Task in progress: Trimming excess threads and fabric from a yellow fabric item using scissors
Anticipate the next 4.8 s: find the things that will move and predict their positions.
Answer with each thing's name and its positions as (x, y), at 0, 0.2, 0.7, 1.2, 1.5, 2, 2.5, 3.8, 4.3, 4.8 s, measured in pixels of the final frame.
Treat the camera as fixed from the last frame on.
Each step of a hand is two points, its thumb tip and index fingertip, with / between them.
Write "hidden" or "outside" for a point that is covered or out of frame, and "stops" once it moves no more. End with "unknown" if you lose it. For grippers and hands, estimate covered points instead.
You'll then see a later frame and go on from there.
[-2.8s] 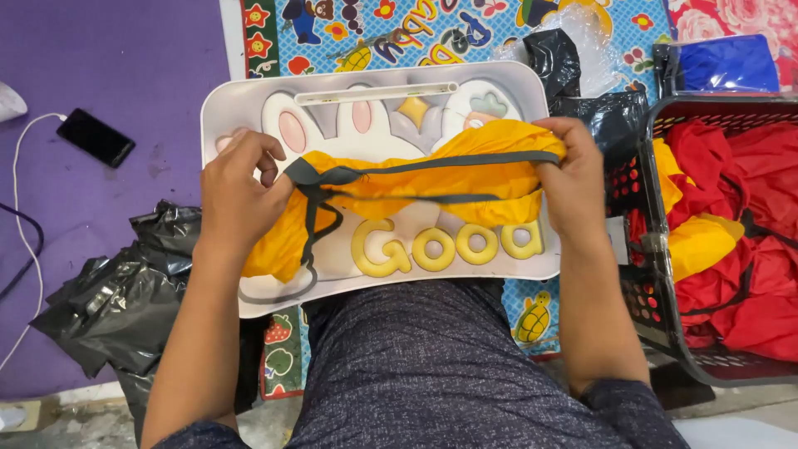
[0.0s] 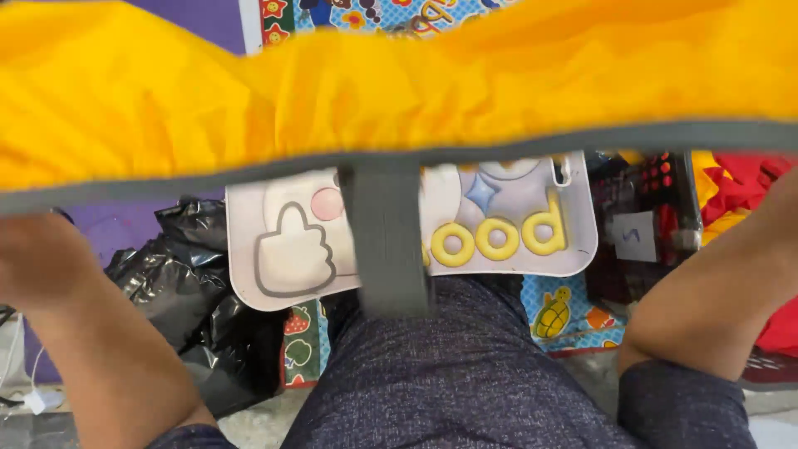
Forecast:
yellow fabric cover with gray elastic trim: (399, 100) (392, 136) (395, 129) (369, 149) (368, 141) (371, 147) (384, 152) (351, 141) (355, 162) (354, 160)
left hand: (15, 192)/(23, 184) (200, 207)/(207, 171) (178, 161)/(175, 135) (217, 193)/(191, 141) (291, 207)/(294, 193) (347, 177)/(360, 179) (333, 158)/(348, 158) (402, 155)/(414, 168) (396, 164)/(404, 172) (406, 173)/(409, 178)
right hand: (669, 127)/(659, 93) (591, 160)/(596, 150) (617, 162)/(609, 126) (532, 192)/(537, 179) (498, 190)/(505, 174) (501, 178)/(494, 173) (513, 159)/(517, 141) (482, 200)/(479, 192) (497, 186)/(497, 184) (471, 202)/(470, 194)

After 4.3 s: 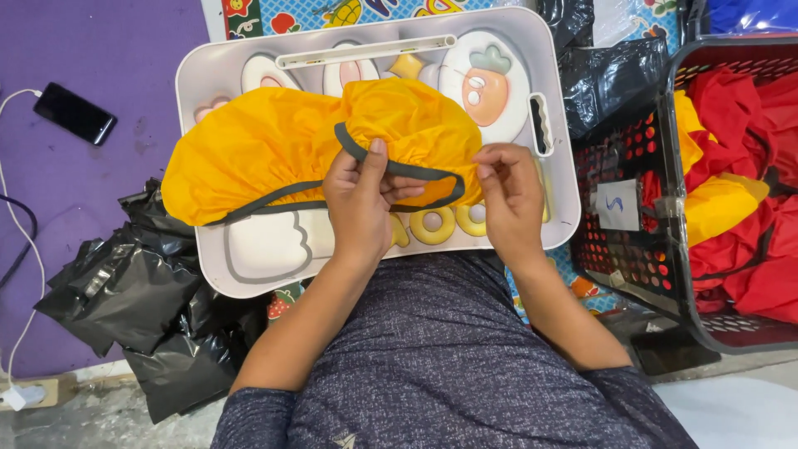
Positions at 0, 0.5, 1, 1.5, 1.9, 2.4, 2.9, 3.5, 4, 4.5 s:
yellow fabric cover with gray elastic trim: (330, 143) (329, 141) (335, 147) (327, 145) (337, 146) (341, 146) (341, 150) (348, 153) (350, 148) (343, 150)
left hand: (375, 144)/(385, 153) (386, 154)/(391, 159) (341, 162)/(336, 154) (369, 157)/(352, 142) (403, 178)/(382, 159) (370, 180)/(351, 164) (412, 184)/(376, 154) (363, 173)/(352, 167) (361, 174)/(344, 162) (400, 177)/(386, 162)
right hand: (487, 164)/(486, 162) (459, 182)/(458, 175) (485, 187)/(472, 186) (460, 200)/(475, 189) (480, 174)/(466, 205) (505, 172)/(491, 205) (494, 174)/(478, 186) (533, 159)/(532, 162) (553, 149)/(551, 160) (443, 183)/(436, 191)

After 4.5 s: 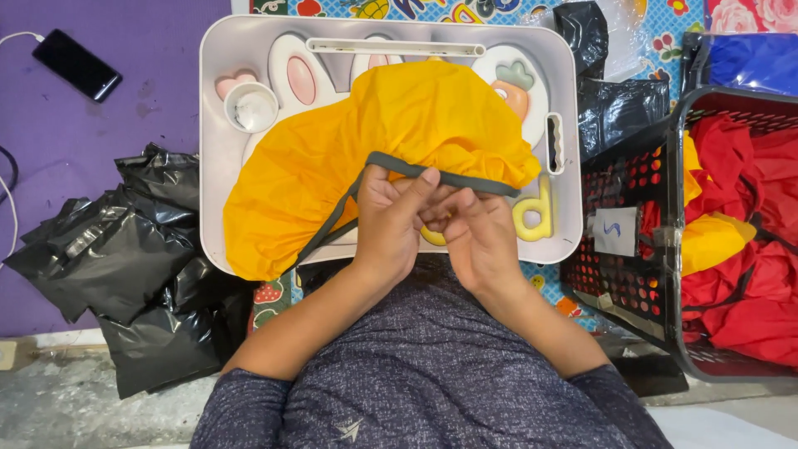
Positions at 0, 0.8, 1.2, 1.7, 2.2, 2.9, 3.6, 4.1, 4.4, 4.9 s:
yellow fabric cover with gray elastic trim: (374, 140) (381, 139) (386, 137) (413, 143) (425, 156) (430, 162) (431, 168) (441, 164) (444, 165) (451, 171)
left hand: (426, 173)/(412, 158) (397, 170)/(411, 174) (426, 179)/(437, 177) (446, 218)/(450, 186) (421, 190)/(437, 176) (421, 188)/(426, 193) (416, 206)/(431, 190) (425, 208)/(446, 167) (449, 214)/(448, 185) (447, 203)/(437, 193)
right hand: (469, 184)/(459, 191) (558, 161)/(546, 183) (491, 170)/(492, 162) (488, 171)/(488, 158) (502, 171)/(494, 164) (478, 182)/(471, 182) (466, 192)/(476, 166) (453, 186)/(452, 183) (453, 186)/(450, 185) (588, 177)/(582, 170)

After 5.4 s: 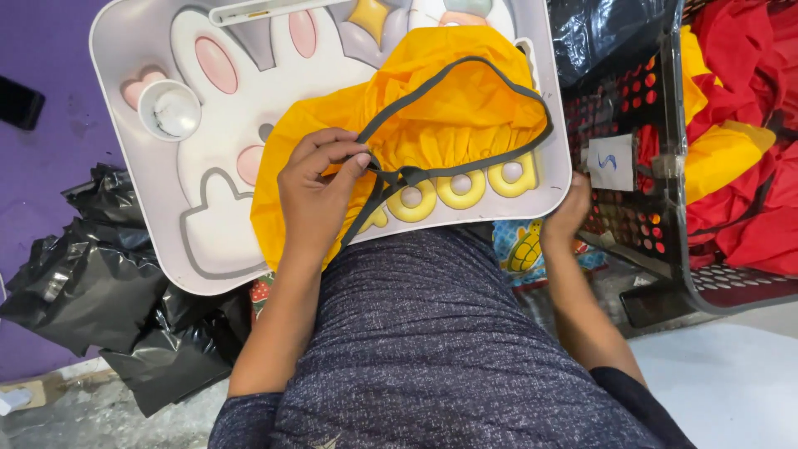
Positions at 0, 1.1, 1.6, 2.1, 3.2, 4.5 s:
yellow fabric cover with gray elastic trim: (397, 131) (363, 129) (359, 143) (350, 146) (327, 148) (319, 147)
pink-handled scissors: hidden hidden hidden (587, 68) (418, 217) (397, 208)
left hand: (362, 153)/(362, 143) (323, 148)/(328, 144) (302, 151)/(312, 146) (301, 160)/(308, 149) (305, 171)/(288, 139) (302, 170)/(271, 152)
right hand: (594, 173)/(569, 162) (555, 176)/(549, 169) (548, 137)/(549, 131) (564, 121)/(567, 110) (482, 253)/(446, 259) (434, 241)/(421, 244)

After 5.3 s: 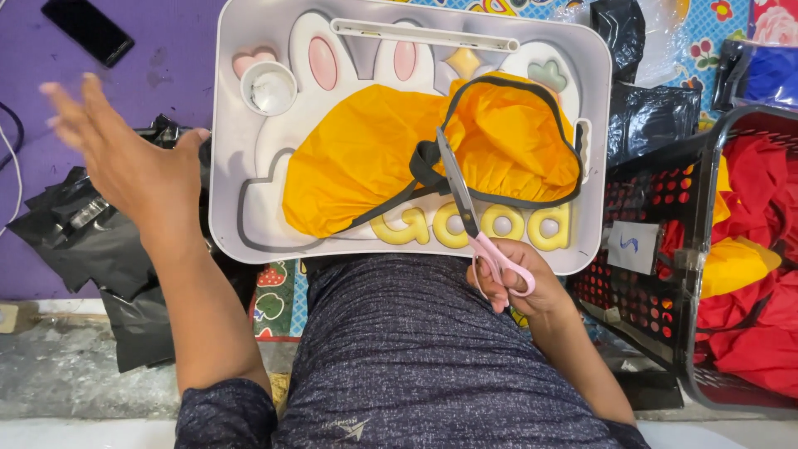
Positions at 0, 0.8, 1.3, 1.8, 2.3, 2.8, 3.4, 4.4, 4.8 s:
yellow fabric cover with gray elastic trim: (426, 150) (442, 152) (454, 153) (459, 154) (455, 153) (442, 152) (441, 152) (431, 153) (430, 153)
pink-handled scissors: (474, 232) (510, 191) (481, 134) (530, 118) (535, 148) (490, 231) (483, 218) stops
left hand: (190, 130)/(103, 88) (428, 167)/(439, 151) (437, 182)/(443, 167) (443, 189)/(447, 180) (437, 174)/(433, 164) (422, 158)/(419, 148) (429, 167)/(430, 155) stops
right hand: (508, 274)/(486, 272) (484, 257)/(491, 231) (455, 174)/(476, 170) (467, 171)/(489, 162) (486, 206)/(507, 193) (478, 272)/(506, 253) (476, 261)/(500, 242) (483, 269)/(505, 240) (476, 267)/(501, 241)

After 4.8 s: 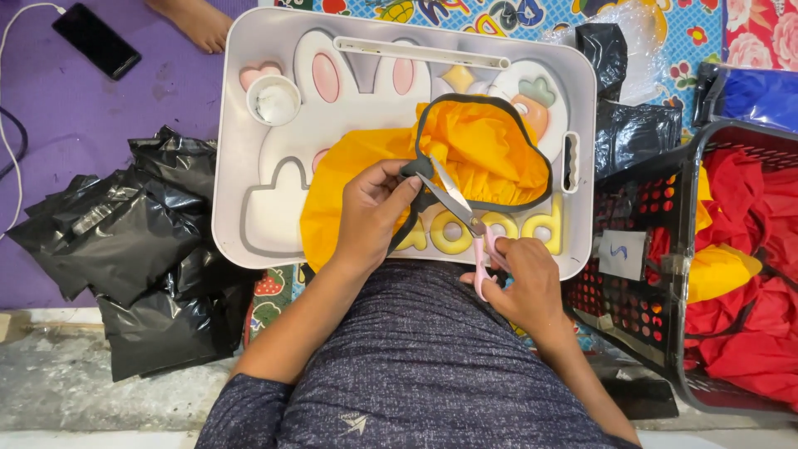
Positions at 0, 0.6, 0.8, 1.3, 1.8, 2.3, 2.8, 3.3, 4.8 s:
pink-handled scissors: (476, 228) (475, 225) (493, 221) (479, 230) (480, 230) (496, 225) (482, 231) (493, 222) (496, 208)
right hand: (468, 275)/(492, 249) (486, 260)/(489, 243) (477, 268)/(493, 247) (480, 273)/(496, 249) (488, 271)/(496, 248) (489, 272)/(501, 253) (467, 279)/(491, 258) (469, 273)/(489, 251) (467, 265)/(486, 229)

